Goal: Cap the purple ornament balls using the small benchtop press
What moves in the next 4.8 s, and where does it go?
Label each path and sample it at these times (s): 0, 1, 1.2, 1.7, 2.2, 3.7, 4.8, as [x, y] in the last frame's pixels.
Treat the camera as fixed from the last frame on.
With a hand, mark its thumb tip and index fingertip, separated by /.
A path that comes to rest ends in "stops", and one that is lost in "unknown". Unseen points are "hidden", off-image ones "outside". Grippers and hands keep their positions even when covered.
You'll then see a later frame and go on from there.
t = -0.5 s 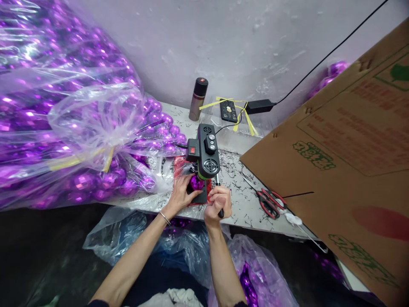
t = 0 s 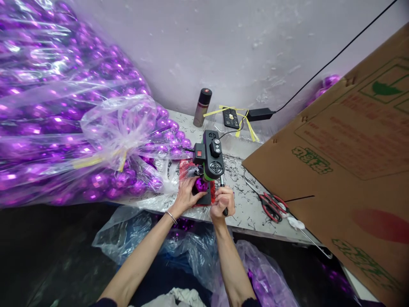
purple ornament ball: [201, 185] [179, 223] [160, 247] hidden hidden hidden hidden
purple ornament ball: hidden hidden hidden [182, 179] [197, 184] [201, 186] [201, 185]
black press lever handle: [224, 206] [228, 202] [227, 202] [233, 198] [232, 202] [224, 207] [235, 197]
left hand: [205, 192]/[200, 177] [185, 182]/[177, 168] [181, 155]/[173, 147] [187, 185]/[183, 172] [199, 191]/[196, 178] [205, 192]/[200, 177] [205, 195]/[201, 179]
right hand: [224, 198]/[214, 203] [227, 190]/[216, 199] [226, 191]/[216, 199] [231, 184]/[221, 198] [229, 187]/[219, 198] [225, 198]/[213, 203] [233, 185]/[222, 197]

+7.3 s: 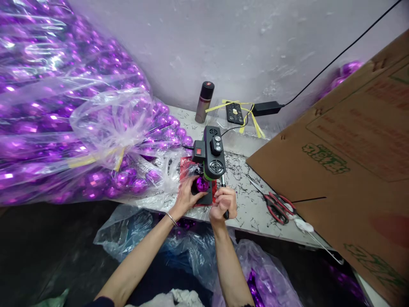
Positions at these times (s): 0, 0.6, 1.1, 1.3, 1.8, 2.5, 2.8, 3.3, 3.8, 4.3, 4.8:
purple ornament ball: [201, 184] [200, 185] [179, 235] [179, 235] hidden hidden hidden hidden hidden hidden hidden
purple ornament ball: hidden hidden hidden hidden [178, 187] [202, 186] [203, 185] [202, 185] [202, 185] [193, 206] [163, 258]
black press lever handle: [226, 208] [230, 206] [230, 206] [229, 206] [236, 203] [234, 204] [234, 205] [225, 208] [224, 208] [234, 205] [229, 207]
left hand: [206, 191]/[199, 177] [204, 192]/[199, 177] [158, 163]/[160, 159] [155, 155]/[153, 147] [184, 190]/[179, 174] [205, 192]/[201, 176] [206, 191]/[201, 175] [206, 192]/[201, 176] [206, 191]/[201, 175] [195, 208]/[190, 190] [156, 156]/[154, 145]
right hand: [225, 199]/[214, 203] [230, 192]/[218, 201] [229, 192]/[217, 203] [229, 193]/[217, 203] [233, 186]/[221, 199] [232, 188]/[220, 200] [231, 189]/[219, 200] [225, 199]/[214, 203] [225, 199]/[213, 204] [232, 187]/[221, 200] [227, 192]/[217, 201]

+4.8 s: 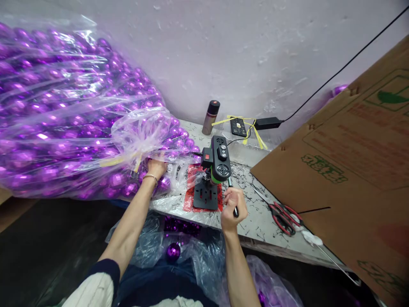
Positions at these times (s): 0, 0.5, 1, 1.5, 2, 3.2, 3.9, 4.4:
purple ornament ball: hidden [183, 191] [244, 266] hidden hidden hidden hidden hidden
black press lever handle: [234, 206] [239, 196] [239, 196] [239, 196] [239, 196] [239, 196] [231, 211] [229, 211]
left hand: [166, 162]/[165, 153] [185, 199]/[181, 179] [195, 205]/[195, 195] [178, 163]/[179, 155] [181, 160]/[177, 159] [211, 196]/[205, 182] stops
right hand: [232, 194]/[223, 203] [217, 196]/[228, 183] [237, 260]/[245, 253] [259, 298]/[254, 299] [249, 234]/[251, 226] [228, 204]/[244, 189] [230, 204]/[220, 209] [228, 206]/[218, 209]

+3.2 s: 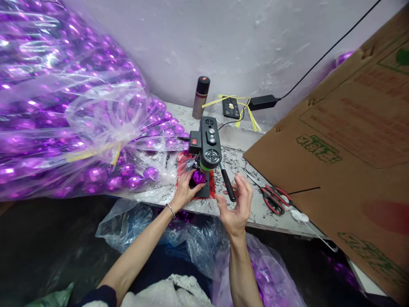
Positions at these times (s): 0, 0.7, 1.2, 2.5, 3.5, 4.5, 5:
purple ornament ball: hidden hidden hidden [172, 157] [201, 178] [200, 179] [202, 176]
black press lever handle: [228, 186] [222, 200] [220, 200] [229, 192] [229, 192] [221, 200] [221, 197]
left hand: [203, 184]/[197, 170] [204, 185]/[198, 172] [204, 184]/[198, 172] [176, 162]/[172, 150] [204, 185]/[198, 172] stops
right hand: [218, 193]/[235, 177] [220, 193]/[211, 197] [218, 194]/[209, 197] [226, 178]/[216, 192] [226, 177]/[217, 190] [223, 193]/[211, 197] [222, 190]/[213, 197]

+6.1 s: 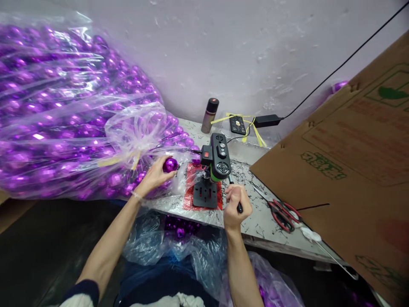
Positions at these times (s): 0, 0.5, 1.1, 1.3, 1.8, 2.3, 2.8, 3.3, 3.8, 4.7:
purple ornament ball: [170, 165] [206, 189] [208, 186] [209, 186] [208, 185] [208, 186] [200, 201] [180, 244] hidden hidden
black press lever handle: [237, 202] [240, 199] [240, 202] [238, 203] [230, 208] [230, 209] [242, 200] [234, 206] [234, 204] [242, 197]
left hand: [174, 172]/[171, 160] [208, 198]/[203, 183] [209, 196]/[205, 182] [210, 196]/[205, 182] [209, 195]/[205, 183] [210, 195]/[206, 182] [203, 212]/[199, 193] [198, 164]/[200, 161] unknown
right hand: [234, 188]/[226, 200] [237, 184]/[229, 198] [235, 186]/[226, 198] [234, 189]/[225, 200] [229, 200]/[219, 206] [229, 202]/[218, 206] [237, 186]/[227, 198] [232, 193]/[222, 203] [232, 192]/[222, 203] [239, 181]/[230, 196]

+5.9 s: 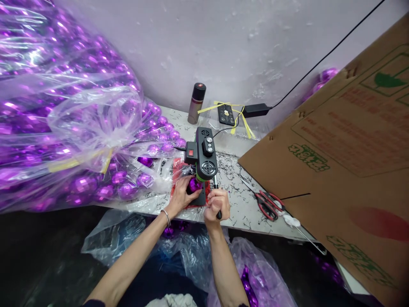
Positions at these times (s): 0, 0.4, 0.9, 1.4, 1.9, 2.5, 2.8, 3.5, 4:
purple ornament ball: [195, 184] [195, 185] [193, 185] [183, 207] [160, 256] hidden hidden hidden hidden
purple ornament ball: hidden hidden hidden hidden hidden [183, 187] [190, 184] [195, 184] [196, 184]
black press lever handle: [218, 207] [217, 208] [213, 207] [229, 203] [223, 204] [224, 205] [223, 204] [218, 207] [217, 207]
left hand: [198, 189]/[195, 178] [198, 188]/[195, 178] [200, 189]/[196, 177] [189, 208]/[184, 190] [155, 163]/[152, 157] [183, 186]/[182, 179] [195, 189]/[188, 177] [199, 191]/[193, 177] [199, 191]/[192, 177]
right hand: [216, 200]/[206, 206] [217, 202]/[206, 206] [214, 202]/[205, 207] [226, 186]/[216, 200] [221, 191]/[211, 203] [221, 192]/[210, 203] [220, 192]/[211, 203] [216, 199]/[206, 205] [218, 201]/[207, 205]

